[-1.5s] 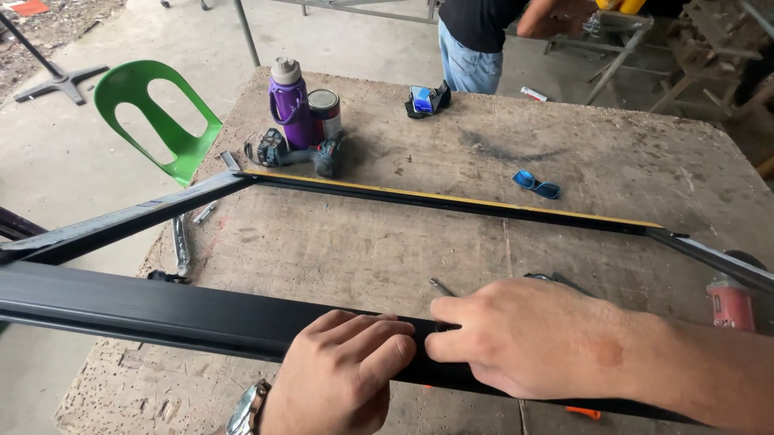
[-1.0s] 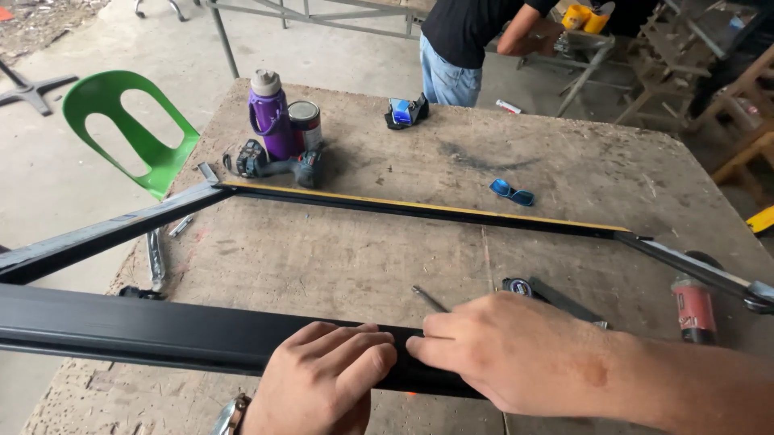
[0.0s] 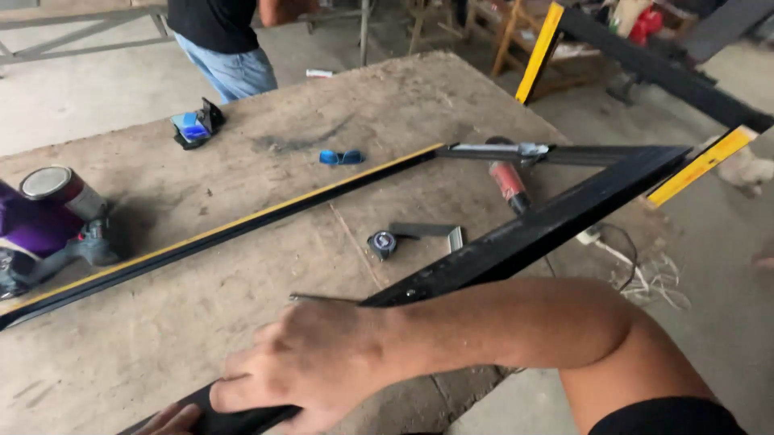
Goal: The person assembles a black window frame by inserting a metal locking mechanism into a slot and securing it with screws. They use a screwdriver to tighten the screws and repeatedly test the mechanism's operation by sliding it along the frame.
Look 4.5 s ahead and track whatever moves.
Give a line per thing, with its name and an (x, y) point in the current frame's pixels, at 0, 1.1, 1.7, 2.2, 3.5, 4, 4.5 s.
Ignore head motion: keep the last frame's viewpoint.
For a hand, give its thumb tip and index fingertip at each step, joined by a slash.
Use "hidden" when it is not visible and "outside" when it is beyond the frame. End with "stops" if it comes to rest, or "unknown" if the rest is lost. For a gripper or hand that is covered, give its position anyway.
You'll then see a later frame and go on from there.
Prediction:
black window frame: (423, 288) outside outside outside outside outside outside
black metal locking mechanism: hidden (250, 392) (242, 380) (241, 395) (259, 428) (274, 434) (294, 432)
left hand: outside/(236, 404) outside/(216, 408) outside/(218, 387) outside/(226, 401) outside/(248, 427) outside outside
right hand: outside/(225, 404) (252, 398)/(240, 400) (259, 378)/(236, 367) (262, 386)/(238, 392) (297, 411)/(261, 423) outside/(270, 427) outside/(279, 421)

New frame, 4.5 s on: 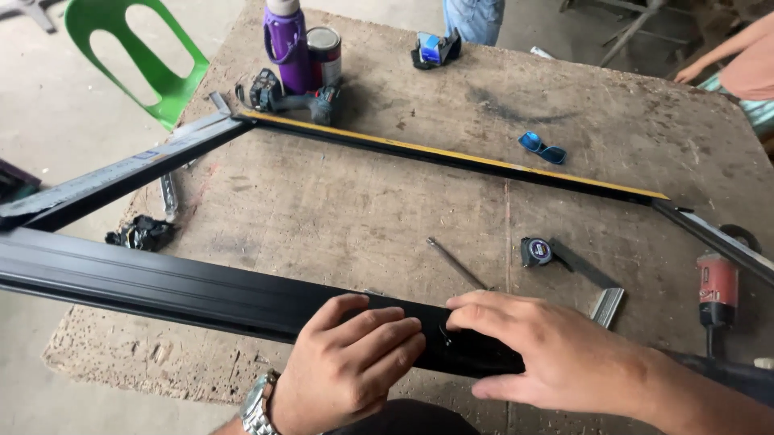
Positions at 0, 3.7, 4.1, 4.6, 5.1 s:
black window frame: (284, 309) (333, 293) (322, 290) (327, 282) (331, 284)
black metal locking mechanism: (472, 346) (569, 321) (559, 320) (566, 314) (569, 314)
left hand: (398, 357)/(422, 337) (485, 336)/(475, 318) (471, 333)/(474, 305) (484, 331)/(477, 308) (474, 319)/(479, 311)

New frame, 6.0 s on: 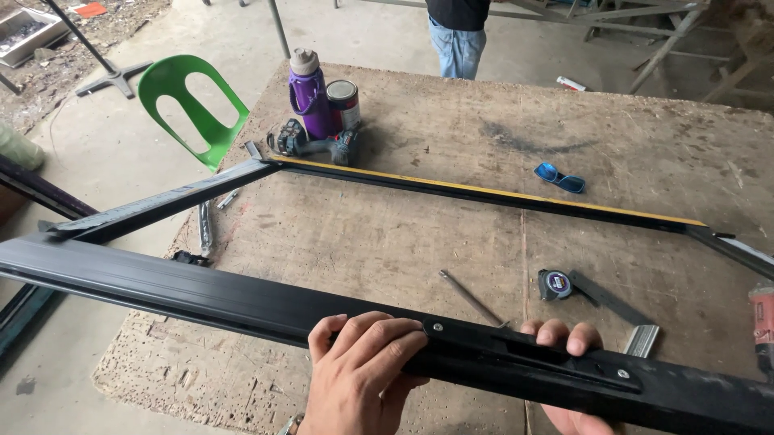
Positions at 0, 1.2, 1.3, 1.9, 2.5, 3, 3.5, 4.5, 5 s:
black window frame: (290, 314) (280, 301) (276, 306) (281, 299) (283, 297) (289, 296) (295, 401) (237, 430) (237, 430)
black metal locking mechanism: (530, 352) (465, 310) (455, 311) (453, 303) (460, 284) (474, 264) (469, 336) (469, 419) (452, 361)
left hand: (436, 371)/(426, 339) (407, 336)/(430, 317) (411, 333)/(429, 312) (423, 326)/(437, 303) (480, 372)/(424, 285) (477, 353)/(437, 269) (408, 390)/(410, 388) (443, 388)/(444, 378) (428, 346)/(436, 331)
right hand: outside/(575, 352) (464, 318)/(444, 293) (468, 312)/(444, 297) (480, 307)/(443, 289) (482, 293)/(451, 274) (497, 271)/(463, 251) (461, 304)/(435, 289) (468, 392)/(452, 364) (456, 356)/(438, 327)

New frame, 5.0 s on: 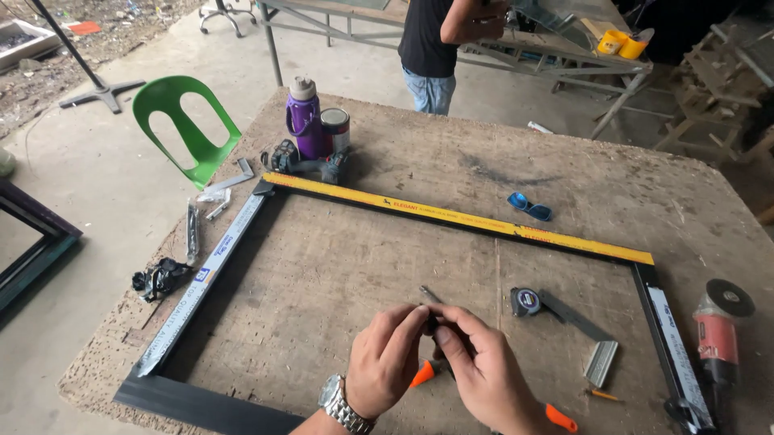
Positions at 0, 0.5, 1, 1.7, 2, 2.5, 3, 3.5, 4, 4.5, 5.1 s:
black metal locking mechanism: (435, 336) (433, 322) (458, 348) (438, 323) (455, 344) (436, 340) (443, 340) (446, 350) (460, 352) stops
left hand: (414, 323)/(422, 308) (411, 308)/(420, 301) (435, 308)/(428, 291) (437, 330)/(446, 313) (450, 354)/(459, 335) (451, 345)/(448, 334) (458, 351)/(455, 334) (465, 357)/(457, 342) (476, 362)/(469, 330) (478, 360)/(475, 338) (480, 360)/(475, 346)
right hand: (439, 330)/(423, 308) (438, 321)/(423, 300) (457, 315)/(444, 305) (458, 324)/(459, 322) (474, 320)/(467, 321) (457, 342)/(462, 338) (472, 343)/(474, 341) (473, 343)/(478, 345) (485, 345)/(490, 350) (468, 348)/(490, 337) (478, 350)/(492, 339)

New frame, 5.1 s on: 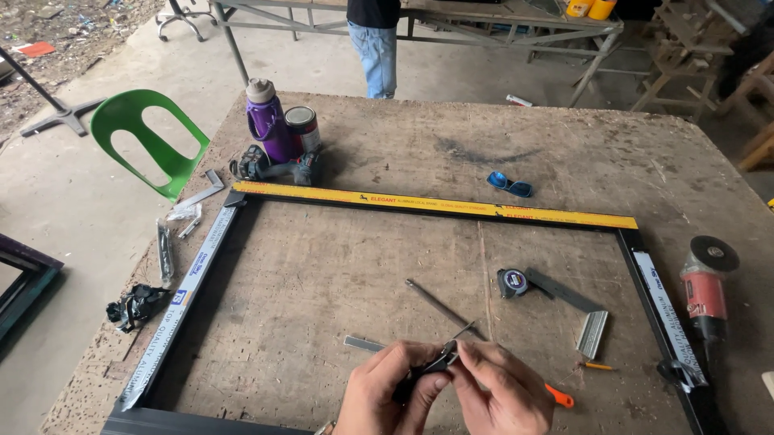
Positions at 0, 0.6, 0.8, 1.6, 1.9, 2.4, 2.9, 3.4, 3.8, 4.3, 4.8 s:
black window frame: (224, 428) (224, 428) (224, 428) (224, 428) (224, 428) (224, 428) (224, 428) outside outside outside outside
black metal locking mechanism: (426, 369) (423, 366) (431, 367) (422, 370) (382, 370) (424, 434) outside outside outside outside outside
left hand: (446, 374)/(443, 357) (440, 373)/(438, 340) (433, 377)/(434, 338) (443, 377)/(442, 358) (389, 335)/(380, 314) (379, 417)/(381, 408) outside outside outside outside outside
right hand: (449, 359)/(460, 346) (445, 355)/(453, 348) (443, 361)/(453, 352) (450, 368)/(441, 357) (409, 364)/(405, 344) outside outside outside outside outside outside

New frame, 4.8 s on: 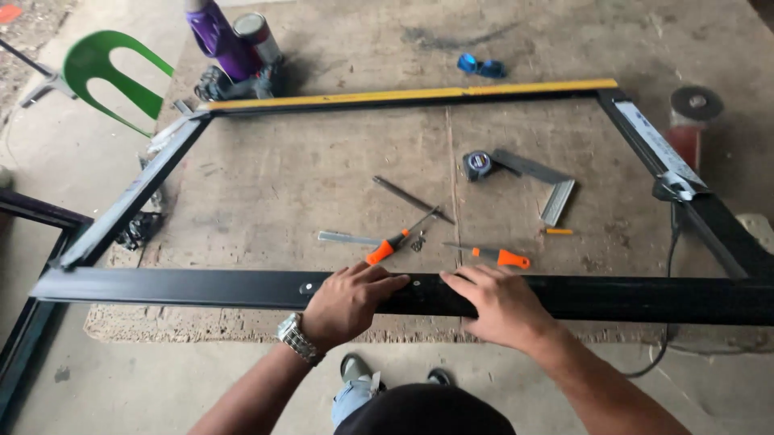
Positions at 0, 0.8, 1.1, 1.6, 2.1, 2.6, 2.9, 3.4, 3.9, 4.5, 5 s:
black window frame: (290, 290) (190, 191) (190, 166) (188, 171) (192, 170) (194, 155) (197, 155) (198, 165) (185, 159) (96, 175) (135, 182)
black metal locking mechanism: (363, 288) (381, 193) (378, 172) (392, 188) (387, 182) (384, 172) (386, 178) (387, 188) (374, 176) (339, 203) (354, 207)
left hand: (368, 293)/(408, 277) (356, 189)/(393, 166) (390, 209)/(408, 159) (383, 181)/(410, 172) (374, 180)/(406, 169) (369, 163)/(407, 148) (373, 169)/(417, 158) (374, 180)/(415, 172) (354, 177)/(379, 148) (272, 225)/(296, 197) (291, 236)/(316, 203)
right hand: (460, 318)/(443, 275) (472, 239)/(416, 193) (471, 214)/(408, 177) (472, 218)/(416, 189) (476, 222)/(412, 189) (472, 223)/(414, 182) (466, 227)/(411, 183) (474, 233)/(416, 188) (472, 223)/(404, 164) (442, 258)/(397, 209) (458, 260)/(397, 210)

